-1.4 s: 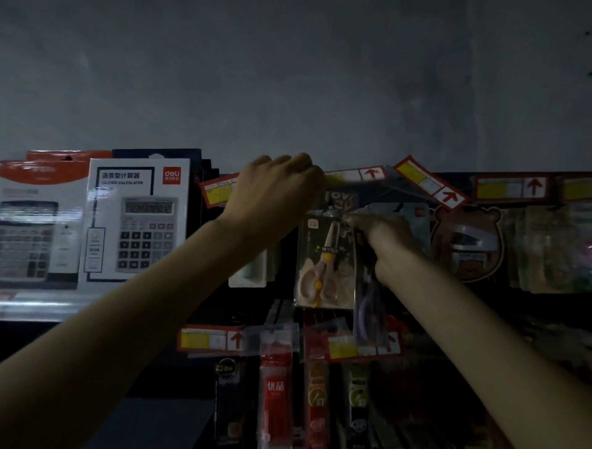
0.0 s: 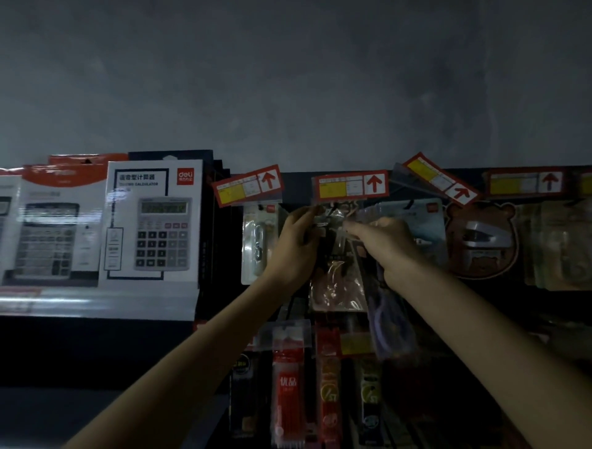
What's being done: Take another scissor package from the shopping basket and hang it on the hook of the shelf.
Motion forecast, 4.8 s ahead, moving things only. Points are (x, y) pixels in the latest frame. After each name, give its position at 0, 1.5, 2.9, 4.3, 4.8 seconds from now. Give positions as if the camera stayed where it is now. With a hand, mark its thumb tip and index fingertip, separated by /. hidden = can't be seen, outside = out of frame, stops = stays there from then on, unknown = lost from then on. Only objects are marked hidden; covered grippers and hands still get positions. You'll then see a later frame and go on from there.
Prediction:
beige scissors package: (339, 264) (336, 245) (334, 241) (337, 242) (335, 236)
purple scissors package: (386, 301) (444, 370) (437, 357) (421, 349) (363, 325)
left hand: (315, 229)/(319, 204) (343, 261)/(329, 213) (358, 245)/(340, 214) (351, 263)/(346, 228) (340, 244)/(348, 244)
right hand: (344, 222)/(351, 230) (353, 293)/(360, 268) (358, 297)/(364, 279) (382, 237)/(379, 265) (366, 250)/(366, 261)

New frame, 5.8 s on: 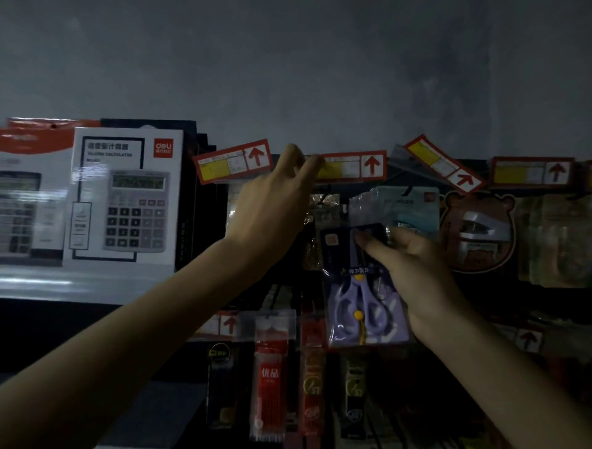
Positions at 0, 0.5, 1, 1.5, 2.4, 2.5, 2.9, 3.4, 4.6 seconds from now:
purple scissors package: (363, 278) (345, 246) (339, 241) (336, 246) (339, 241) (338, 240) (335, 238) (329, 229) (322, 227)
red and yellow price tag holder: (347, 167) (347, 144) (346, 146) (346, 166) stops
left hand: (305, 199)/(313, 157) (305, 131)/(313, 118) (304, 135)/(310, 125) (306, 176)/(301, 166) (359, 228)/(341, 186) (363, 227)/(342, 184) (366, 224)/(341, 184) (356, 227)/(335, 193) (348, 231)/(329, 204)
right hand: (358, 232)/(354, 230) (346, 204)/(343, 210) (337, 204)/(335, 211) (340, 211)/(337, 225) (352, 271)/(349, 251) (352, 271)/(347, 248) (361, 270)/(351, 257) (386, 270)/(376, 262) (380, 284)/(377, 280)

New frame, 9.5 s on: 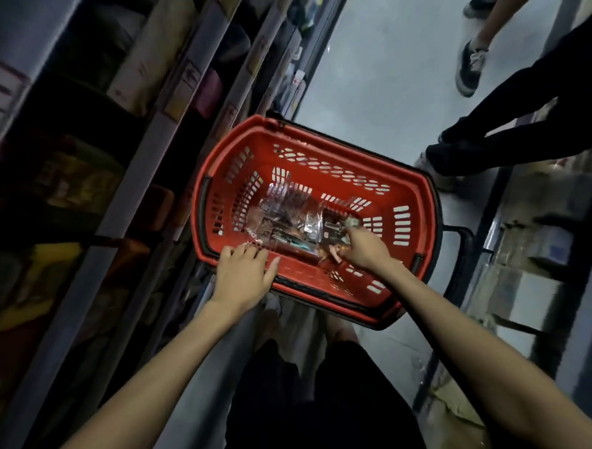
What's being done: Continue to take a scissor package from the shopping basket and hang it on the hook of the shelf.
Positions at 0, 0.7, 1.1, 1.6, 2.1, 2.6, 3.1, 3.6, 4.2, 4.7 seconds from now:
green scissors package: (337, 231) (329, 230) (331, 225) (307, 240) (294, 230) (292, 231) (290, 229) (360, 220) (451, 264) outside
purple scissors package: hidden hidden hidden hidden (336, 233) (339, 236) (367, 222) (444, 226) (537, 333) outside
left hand: (274, 258)/(257, 264) (264, 254)/(258, 263) (297, 232)/(292, 223) (310, 223)/(308, 226) (300, 218)/(294, 223) (299, 215)/(287, 224) (298, 217)/(293, 221) (360, 198)/(362, 205) (487, 221)/(483, 230) outside
right hand: (337, 252)/(346, 236) (322, 249)/(331, 209) (320, 227)/(337, 200) (319, 222)/(325, 212) (320, 234)/(329, 211) (332, 233)/(334, 207) (370, 211)/(372, 190) (450, 199)/(448, 193) (580, 306)/(567, 297) outside

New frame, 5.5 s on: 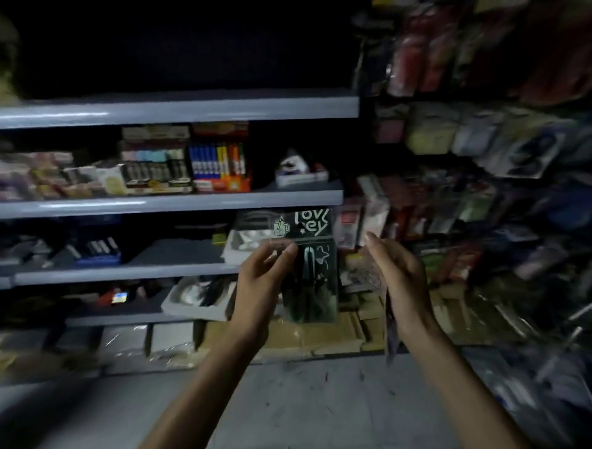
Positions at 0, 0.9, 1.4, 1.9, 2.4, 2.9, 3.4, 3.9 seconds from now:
green scissors package: (308, 268) (510, 139) (556, 39) outside outside outside outside outside
purple scissors package: (388, 315) (551, 188) outside (567, 40) outside outside outside outside
left hand: (292, 248)/(300, 254) (488, 108)/(486, 108) outside/(530, 2) outside outside outside outside outside
right hand: (367, 235)/(365, 256) (524, 120)/(519, 122) (570, 39)/(559, 53) outside outside outside outside outside

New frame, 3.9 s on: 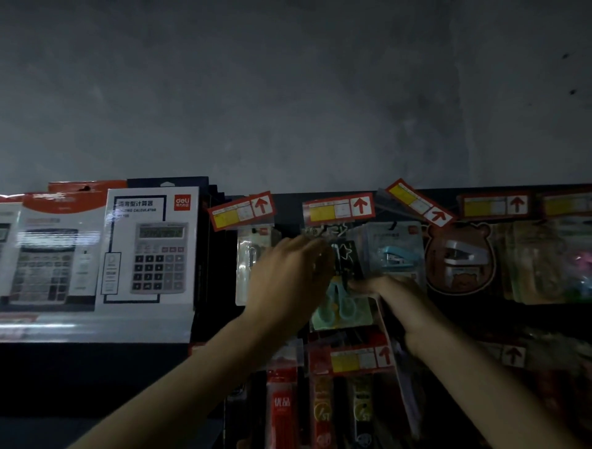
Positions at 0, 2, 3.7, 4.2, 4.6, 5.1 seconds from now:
green scissors package: (339, 280) hidden hidden hidden (321, 259) hidden
purple scissors package: (400, 366) hidden hidden hidden hidden (341, 295)

